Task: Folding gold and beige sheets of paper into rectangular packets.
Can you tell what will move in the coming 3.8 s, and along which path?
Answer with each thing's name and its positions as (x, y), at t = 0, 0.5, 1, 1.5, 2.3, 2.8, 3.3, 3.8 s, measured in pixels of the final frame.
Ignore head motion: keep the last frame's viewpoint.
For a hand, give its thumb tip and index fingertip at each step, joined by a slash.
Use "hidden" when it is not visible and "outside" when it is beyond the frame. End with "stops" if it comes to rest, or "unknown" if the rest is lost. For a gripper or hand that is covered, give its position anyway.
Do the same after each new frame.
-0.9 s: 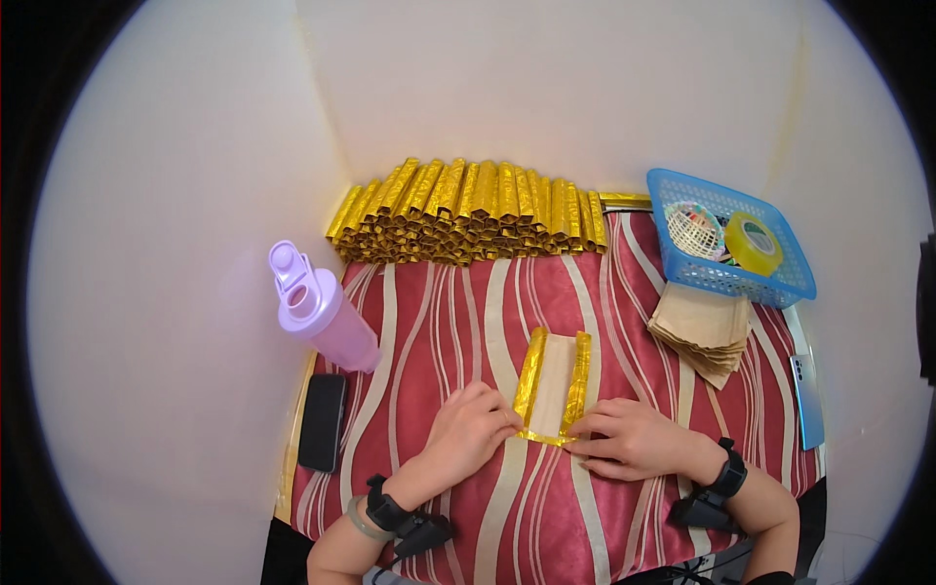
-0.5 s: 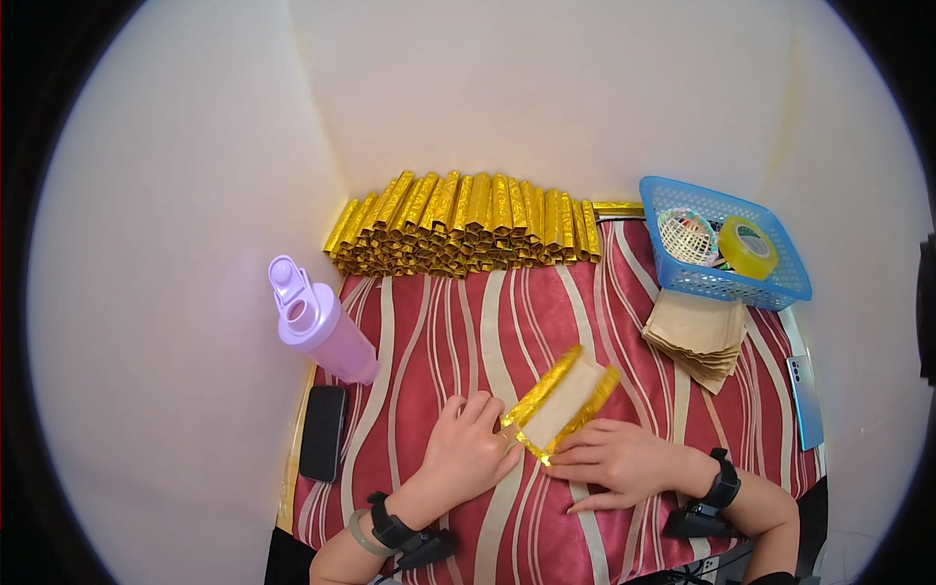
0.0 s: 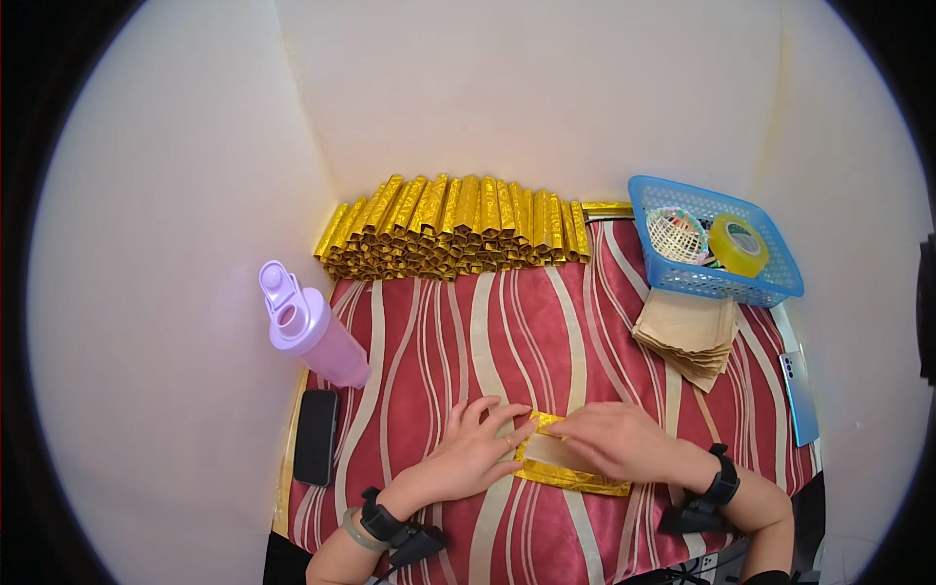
gold and beige paper sheet: (570, 456) (542, 471) (537, 475) (535, 473) (538, 474) (534, 472) (536, 457) (534, 455)
left hand: (516, 466)/(533, 422) (494, 438)/(499, 400) (493, 440)/(501, 433) (504, 455)/(512, 425) (518, 511)/(522, 467) (527, 534)/(525, 496) (518, 520)/(519, 498) (519, 509)/(526, 502)
right hand: (566, 457)/(546, 432) (565, 464)/(545, 426) (559, 461)/(542, 422) (563, 465)/(540, 423) (579, 511)/(554, 456) (578, 511)/(559, 470) (578, 510)/(583, 497) (580, 508)/(572, 497)

